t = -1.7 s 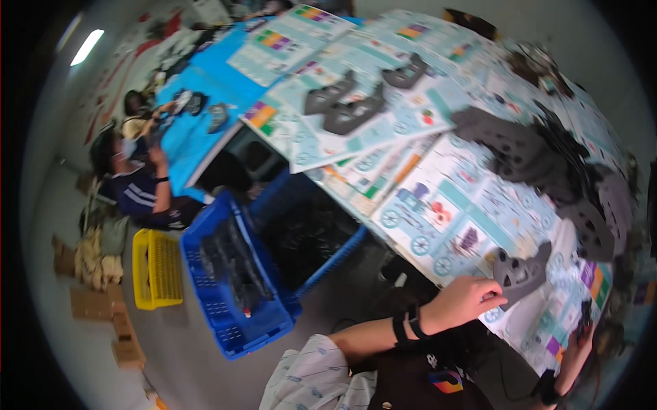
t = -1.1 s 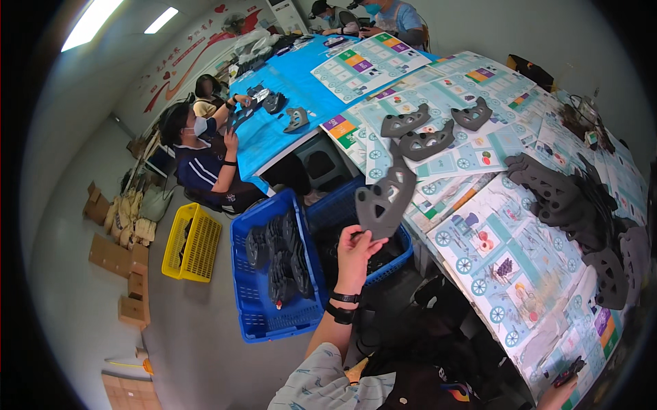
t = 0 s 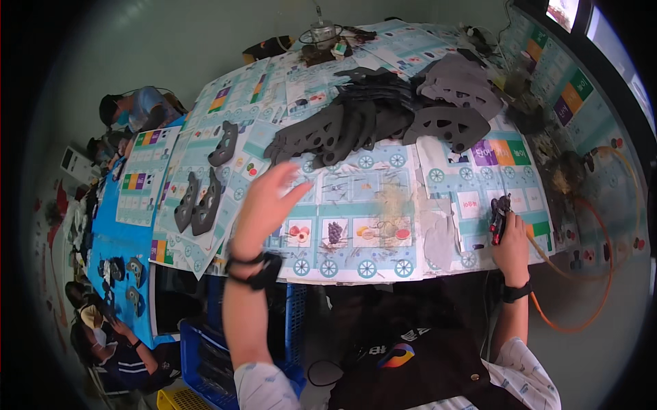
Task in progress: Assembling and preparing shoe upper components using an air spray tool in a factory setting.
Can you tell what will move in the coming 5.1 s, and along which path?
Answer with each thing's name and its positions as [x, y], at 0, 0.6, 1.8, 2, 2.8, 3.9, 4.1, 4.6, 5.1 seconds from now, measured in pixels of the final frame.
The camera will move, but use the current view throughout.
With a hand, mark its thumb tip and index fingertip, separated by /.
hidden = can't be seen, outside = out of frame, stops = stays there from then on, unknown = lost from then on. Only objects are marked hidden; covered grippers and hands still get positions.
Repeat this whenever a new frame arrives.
black and red air spray gun: [499, 217] [510, 225] [420, 258] [420, 258] [431, 247] [441, 207] [436, 205] [437, 220] [427, 220]
gray perforated shoe upper piece: [305, 135] [312, 125] [400, 236] [401, 236] [399, 235] stops
left hand: [301, 185]/[288, 168] [320, 149]/[325, 133] [384, 290]/[388, 283] stops
right hand: [500, 233]/[506, 216] [513, 242]/[516, 221] [423, 278]/[416, 264] [428, 280]/[419, 267] [436, 272]/[427, 253] [445, 233]/[436, 220] [440, 232]/[432, 219] [440, 245]/[434, 230] [432, 246]/[424, 230]

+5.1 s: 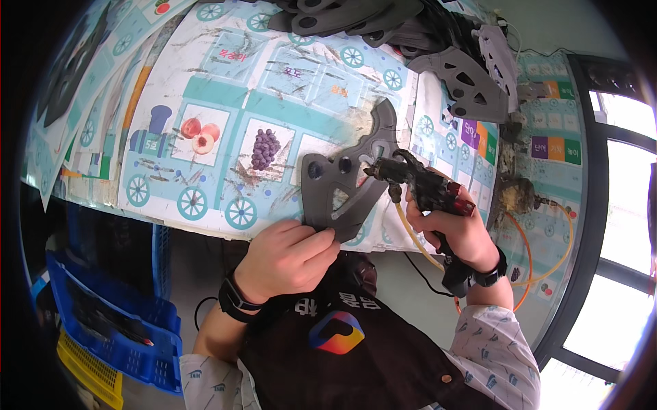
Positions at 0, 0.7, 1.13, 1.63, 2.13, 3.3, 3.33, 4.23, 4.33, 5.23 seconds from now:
black and red air spray gun: [423, 184] [406, 208] [395, 205] [413, 224] [470, 212] [457, 215] [455, 215] [482, 220] [483, 231] [415, 226]
gray perforated shoe upper piece: [351, 179] [354, 176] [356, 174] [349, 173] [325, 186] hidden hidden hidden hidden hidden
gray perforated shoe upper piece: hidden hidden hidden hidden outside outside outside [383, 133] [370, 153] [365, 173]
left hand: [324, 251]/[331, 246] [323, 253]/[330, 246] [326, 254]/[330, 252] [322, 251]/[331, 245] [270, 208]/[252, 184] outside outside [356, 224]/[373, 212] [345, 232]/[362, 220] [324, 248]/[335, 240]
right hand: [419, 223]/[411, 194] [405, 243]/[395, 218] [396, 243]/[384, 199] [415, 261]/[399, 217] [466, 232]/[466, 209] [451, 240]/[459, 209] [449, 239]/[459, 206] [475, 239]/[474, 221] [482, 262]/[475, 235] [418, 262]/[401, 235]

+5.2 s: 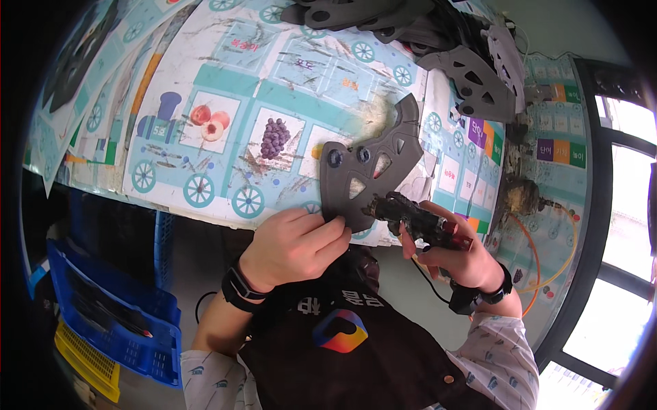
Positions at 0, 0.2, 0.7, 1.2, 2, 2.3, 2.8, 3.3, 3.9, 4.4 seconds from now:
black and red air spray gun: [421, 221] [416, 221] [410, 223] [406, 224] [434, 204] [441, 195] [453, 179] [452, 169] [447, 188] [438, 181]
right hand: [423, 257]/[406, 230] [415, 256]/[403, 230] [414, 262]/[406, 243] [412, 262]/[406, 246] [430, 237]/[423, 199] [435, 231]/[427, 192] [446, 214]/[439, 188] [445, 198]/[439, 183] [441, 223]/[433, 192] [429, 219]/[421, 183]

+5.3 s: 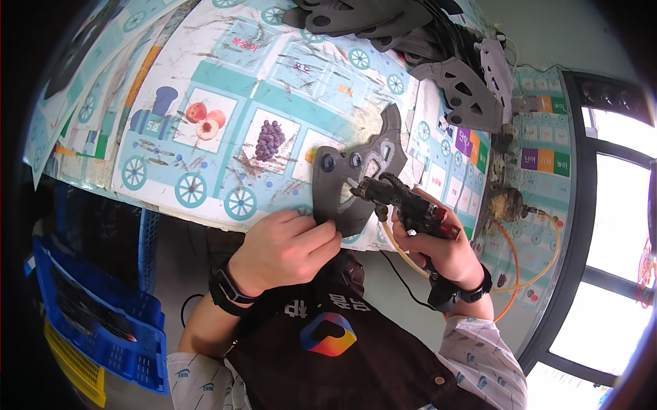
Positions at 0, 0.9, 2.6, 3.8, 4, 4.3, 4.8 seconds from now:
black and red air spray gun: [407, 205] [440, 217] [431, 191] [443, 197] [445, 203] [440, 198] [439, 198]
right hand: [403, 240]/[397, 197] [438, 258]/[426, 212] [419, 195]/[436, 191] [438, 212]/[456, 199] [437, 217]/[455, 205] [429, 216]/[451, 203] [428, 218]/[450, 205]

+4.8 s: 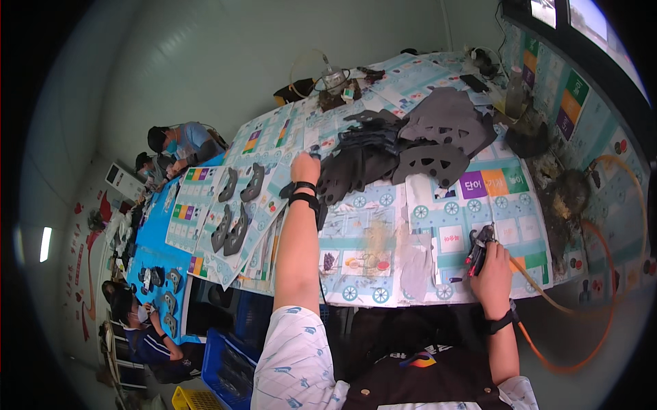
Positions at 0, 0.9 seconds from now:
black and red air spray gun: [478, 249] [430, 273]
gray perforated shoe upper piece: [317, 184] [398, 256]
left hand: [320, 155]/[313, 156] [372, 299]/[378, 291]
right hand: [480, 271]/[491, 249] [432, 295]/[426, 267]

